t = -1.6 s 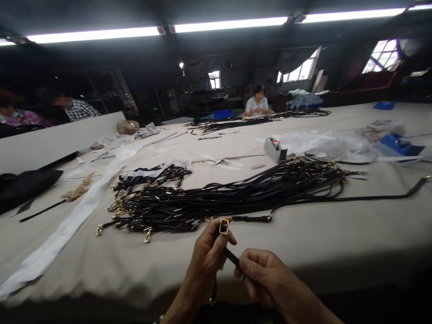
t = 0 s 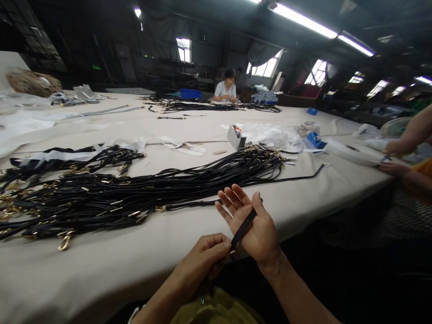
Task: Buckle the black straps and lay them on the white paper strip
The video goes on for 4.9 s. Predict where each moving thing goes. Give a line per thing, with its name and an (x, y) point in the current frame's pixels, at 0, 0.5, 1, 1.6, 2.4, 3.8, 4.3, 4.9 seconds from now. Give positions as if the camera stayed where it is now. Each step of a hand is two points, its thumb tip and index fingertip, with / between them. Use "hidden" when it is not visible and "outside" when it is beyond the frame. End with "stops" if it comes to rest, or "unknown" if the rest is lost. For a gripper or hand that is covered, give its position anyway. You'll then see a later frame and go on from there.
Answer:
short black strap with gold buckle: (230, 250) (222, 240) (220, 239) (219, 241) (207, 239) (196, 237) (197, 240) (201, 241)
long black strap: (243, 229) (236, 225) (235, 227) (237, 228) (195, 229) (202, 243) (207, 242) (206, 240)
left hand: (232, 240)/(232, 254) (224, 235)/(221, 244) (222, 234)/(220, 231) (222, 239)/(218, 229) (214, 244)/(214, 222) (201, 243)/(200, 237) (196, 249)/(199, 228) (198, 240)/(194, 255)
right hand: (259, 190)/(238, 187) (234, 220)/(226, 227) (237, 220)/(228, 228) (228, 227)/(223, 233) (216, 228)/(208, 220) (201, 230)/(206, 246) (200, 243)/(206, 240) (198, 251)/(197, 247)

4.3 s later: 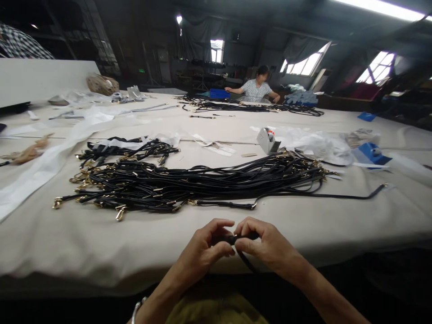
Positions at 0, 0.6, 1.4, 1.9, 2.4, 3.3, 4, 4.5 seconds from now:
short black strap with gold buckle: (233, 240) (237, 242) hidden hidden (221, 241) (242, 253) (239, 274) (236, 300)
long black strap: (243, 245) (243, 243) hidden hidden (244, 245) (246, 255) (246, 271) (250, 290)
left hand: (231, 249)/(234, 229) (236, 241)/(230, 255) unknown
right hand: (236, 244)/(242, 243) (234, 252)/(234, 248) (246, 266)/(241, 262) unknown

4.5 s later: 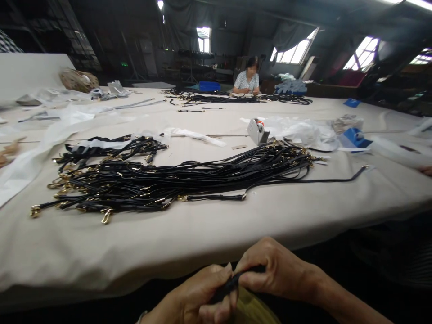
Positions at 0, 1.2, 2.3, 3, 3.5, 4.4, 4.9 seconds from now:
short black strap with gold buckle: (224, 288) (227, 275) (228, 261) (224, 258) (229, 275) (230, 268) (232, 276)
long black strap: (238, 277) (239, 273) (234, 263) (231, 259) (242, 272) (238, 269) (238, 276)
left hand: (232, 262)/(231, 294) (223, 267)/(226, 277) (228, 271)/(237, 249) (225, 264)/(225, 256) (229, 258)/(224, 283) (230, 275)/(231, 273) (234, 284)/(232, 264)
right hand: (244, 282)/(238, 286) (236, 282)/(232, 280) (237, 265)/(244, 270) (237, 260)/(243, 270) (238, 277)/(243, 283) (243, 270)/(250, 278) (242, 282)/(247, 290)

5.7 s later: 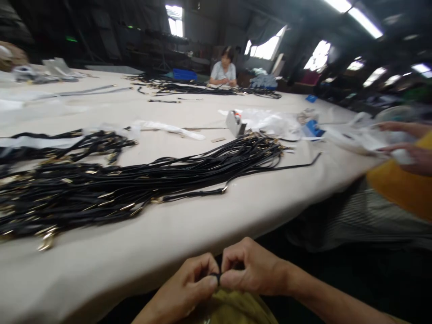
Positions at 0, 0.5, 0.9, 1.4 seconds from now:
long white paper strip: hidden (362, 157) (362, 157) (301, 166)
left hand: (219, 280)/(212, 283) (256, 217)/(252, 206) (276, 185)/(270, 188) (246, 213)/(239, 213)
right hand: (223, 281)/(225, 283) (260, 259)/(261, 263) (267, 181)/(269, 189) (262, 245)/(266, 256)

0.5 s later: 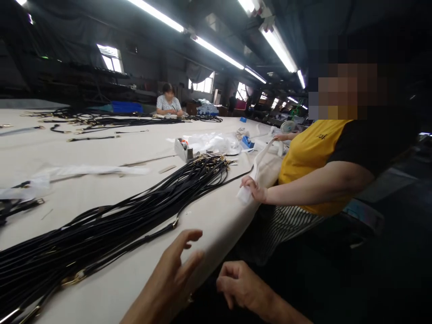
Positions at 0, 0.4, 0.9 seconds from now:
long white paper strip: (260, 167) (260, 167) (225, 184)
left hand: (201, 246)/(200, 234) (217, 204)/(219, 207) (196, 244)/(194, 246)
right hand: (218, 290)/(221, 295) (212, 202)/(216, 209) (221, 271)/(228, 282)

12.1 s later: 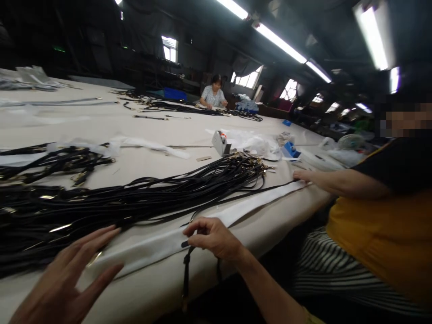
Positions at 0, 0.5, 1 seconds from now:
short black strap with gold buckle: (186, 270) (179, 285) (172, 277)
long black strap: (190, 243) (190, 270) (178, 274)
left hand: (122, 267)/(121, 233) (187, 252)/(192, 297) (172, 278)/(173, 280)
right hand: (186, 244)/(183, 236) (190, 263)/(187, 249) (178, 275)/(182, 293)

